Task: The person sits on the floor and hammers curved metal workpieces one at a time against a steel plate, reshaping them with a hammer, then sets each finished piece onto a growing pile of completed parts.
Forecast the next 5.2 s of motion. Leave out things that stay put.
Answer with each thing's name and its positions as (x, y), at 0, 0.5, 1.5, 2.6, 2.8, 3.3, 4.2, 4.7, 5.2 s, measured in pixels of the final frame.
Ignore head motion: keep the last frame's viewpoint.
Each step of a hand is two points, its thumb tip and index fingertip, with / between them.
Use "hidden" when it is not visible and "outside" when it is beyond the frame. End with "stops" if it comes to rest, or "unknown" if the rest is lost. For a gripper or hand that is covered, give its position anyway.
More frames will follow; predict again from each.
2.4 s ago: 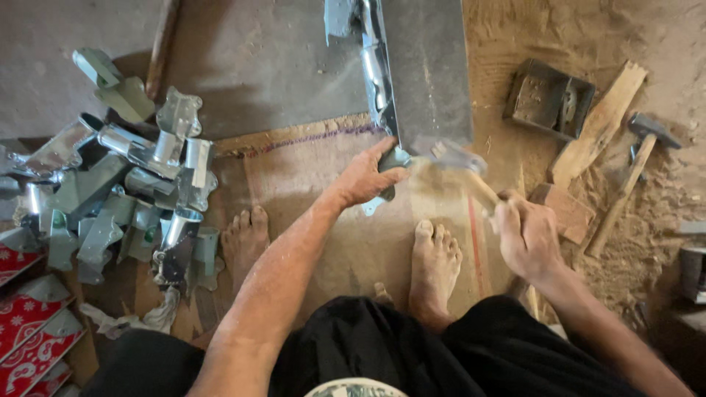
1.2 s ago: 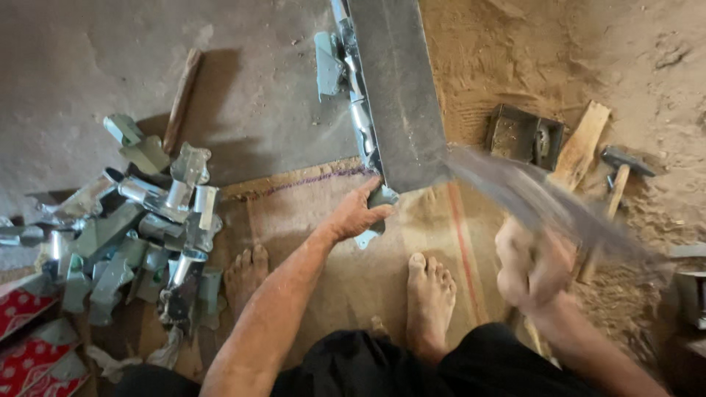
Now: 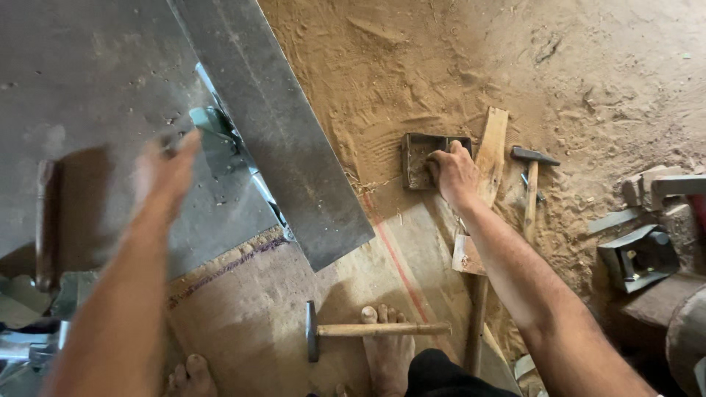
wooden-handled hammer: (364, 330) (364, 330) (364, 330) (364, 330) (364, 330) (364, 330) (409, 300) (385, 284) (370, 282)
pale green curved metal bracket: (212, 124) (205, 131) (205, 302) (299, 336) (300, 331) (305, 323) (319, 281) stops
left hand: (197, 149)/(166, 146) (225, 135)/(192, 140) (181, 301)/(203, 282) (300, 354)/(303, 298) (312, 351)/(301, 291) (315, 343)/(303, 292) (329, 288)/(312, 247) (326, 291)/(312, 248) (329, 285)/(311, 243)
right hand: (427, 161)/(426, 155) (422, 160)/(418, 153) (317, 276)/(323, 269) (323, 320)/(324, 322) (326, 316)/(322, 316) (330, 332)/(313, 299) (424, 325)/(434, 327) (391, 309)/(405, 306) (393, 307)/(407, 298)

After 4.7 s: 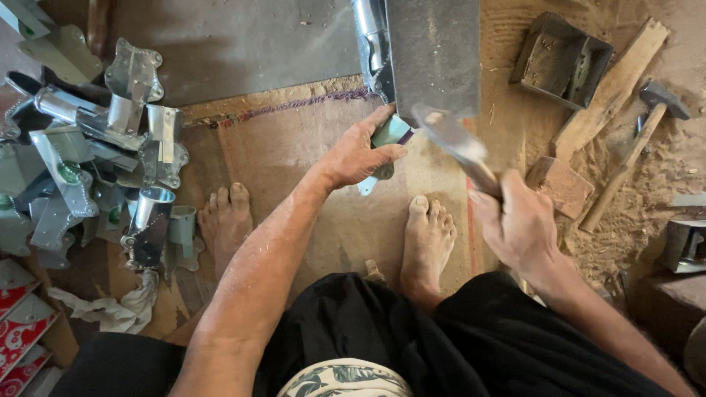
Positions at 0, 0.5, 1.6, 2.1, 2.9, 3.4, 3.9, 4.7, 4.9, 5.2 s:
wooden-handled hammer: (472, 163) (449, 160) (498, 146) (530, 231) (449, 150) (423, 193) (402, 227) (412, 227) stops
pale green curved metal bracket: (387, 143) (385, 142) (383, 139) (382, 138) (377, 138) (88, 56) (101, 93) stops
silver curved metal bracket: hidden hidden hidden hidden outside outside outside outside outside (256, 104)
left hand: (401, 153)/(391, 107) (404, 149)/(393, 100) (399, 147)/(394, 99) (398, 145)/(391, 98) (395, 145)/(390, 99) (127, 82)/(76, 22) outside outside outside (218, 60)/(240, 62)
right hand: (474, 188)/(486, 191) (470, 190)/(488, 187) (491, 178)/(495, 165) (487, 177)/(491, 187) (472, 168)/(487, 162) (644, 24)/(615, 26) (423, 260)/(425, 258) (532, 72)/(527, 70) (544, 60)/(549, 55) (481, 115)/(477, 110)

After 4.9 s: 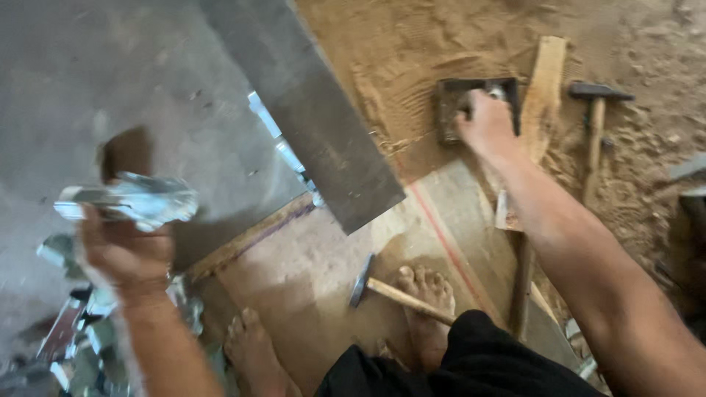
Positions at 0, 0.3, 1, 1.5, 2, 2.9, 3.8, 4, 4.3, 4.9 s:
wooden-handled hammer: (403, 298) (403, 298) (403, 298) (403, 298) (403, 298) (414, 282) (430, 253) (410, 235) (410, 239) (421, 255)
silver curved metal bracket: (130, 202) (231, 259) (263, 283) (301, 314) (327, 311) (342, 262) (340, 254) stops
left hand: (92, 210)/(96, 194) (193, 239)/(212, 228) (250, 259)/(258, 250) (320, 301)/(319, 260) (355, 303)/(337, 256) (360, 251)/(343, 214) (362, 245)/(341, 208) stops
right hand: (459, 113)/(461, 108) (407, 199)/(402, 196) (348, 240)/(348, 232) (357, 262)/(353, 250) (358, 283)/(357, 278) (432, 299)/(444, 285) (429, 277)/(441, 261) (436, 271)/(456, 264) (438, 271)/(452, 261) (424, 279)/(441, 267)

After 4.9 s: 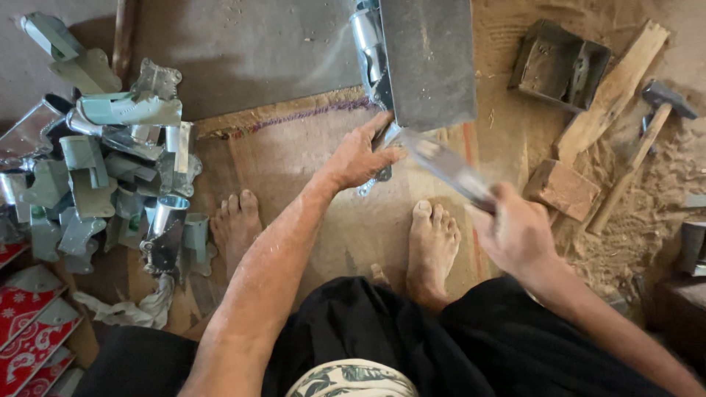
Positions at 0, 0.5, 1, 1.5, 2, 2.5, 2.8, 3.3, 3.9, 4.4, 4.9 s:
wooden-handled hammer: (463, 182) (447, 161) (516, 224) (462, 154) (505, 112) (435, 192) (414, 215) stops
silver curved metal bracket: (384, 149) (381, 146) (386, 147) (383, 142) (383, 142) (305, 153) (64, 106) (51, 91) (33, 70) stops
silver curved metal bracket: outside outside outside outside outside outside outside outside outside (203, 60) (308, 142)
left hand: (400, 153)/(393, 112) (400, 151)/(391, 108) (399, 152)/(394, 110) (396, 149)/(391, 108) (395, 153)/(392, 108) (324, 143)/(316, 100) (188, 161)/(166, 144) outside (278, 7)/outside (184, 78)/(210, 59) (299, 115)/(312, 107)
right hand: (468, 200)/(486, 196) (468, 197)/(491, 198) (498, 178)/(485, 179) (488, 173)/(505, 178) (509, 160)/(524, 168) (444, 226)/(449, 223) (511, 145)/(509, 136) (546, 42)/(542, 41) (500, 88)/(501, 84) (405, 130)/(405, 126) (402, 135)/(407, 130)

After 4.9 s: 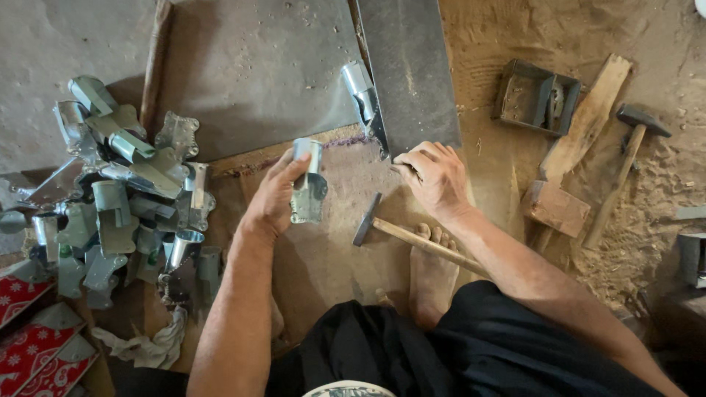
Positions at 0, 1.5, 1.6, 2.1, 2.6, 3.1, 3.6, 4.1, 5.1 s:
wooden-handled hammer: (414, 239) (411, 234) (415, 232) (460, 205) (447, 185) (470, 197) (446, 181) (441, 184) (590, 135)
silver curved metal bracket: (308, 182) (380, 194) (382, 189) (380, 184) (380, 184) (381, 181) stops
left hand: (303, 155)/(314, 147) (392, 195)/(379, 150) (394, 189)/(382, 148) (392, 189)/(382, 148) (393, 186)/(383, 146) stops
right hand: (396, 168)/(400, 163) (426, 250)/(437, 237) (437, 252)/(450, 246) (468, 229)/(486, 232) (470, 222)/(487, 221) (466, 214)/(477, 211) (467, 215)/(485, 221) (464, 199)/(482, 200) (524, 189)/(527, 198)

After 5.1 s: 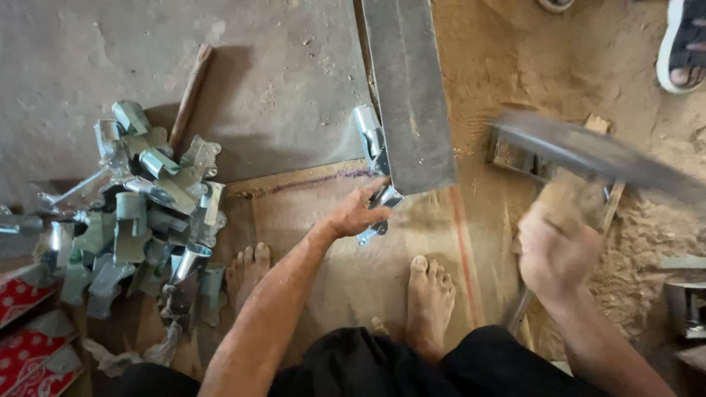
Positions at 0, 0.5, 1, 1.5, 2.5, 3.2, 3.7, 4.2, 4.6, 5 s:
wooden-handled hammer: (568, 182) (551, 263) (445, 219) (403, 273) (403, 273) (403, 273) (403, 273) (403, 273) (403, 273) (416, 270)
silver curved metal bracket: (367, 130) (367, 130) (367, 130) (367, 130) (256, 103) (312, 204) (337, 214) (372, 257) (375, 242) (383, 221)
left hand: (389, 215)/(389, 182) (387, 213)/(388, 179) (389, 213)/(390, 179) (195, 157)/(178, 124) (269, 113)/(231, 88) (302, 181)/(307, 179) (333, 191)/(342, 186) (388, 254)/(394, 222) (388, 249)/(388, 214) (398, 219)/(386, 179)
right hand: (513, 228)/(516, 237) (486, 229)/(496, 221) (463, 239)/(480, 238) (472, 224)/(474, 222) (476, 162)/(477, 160) (389, 201)/(404, 193) (389, 205)/(403, 193) (398, 247)/(395, 252) (402, 246)/(398, 233) (436, 291)/(449, 283)

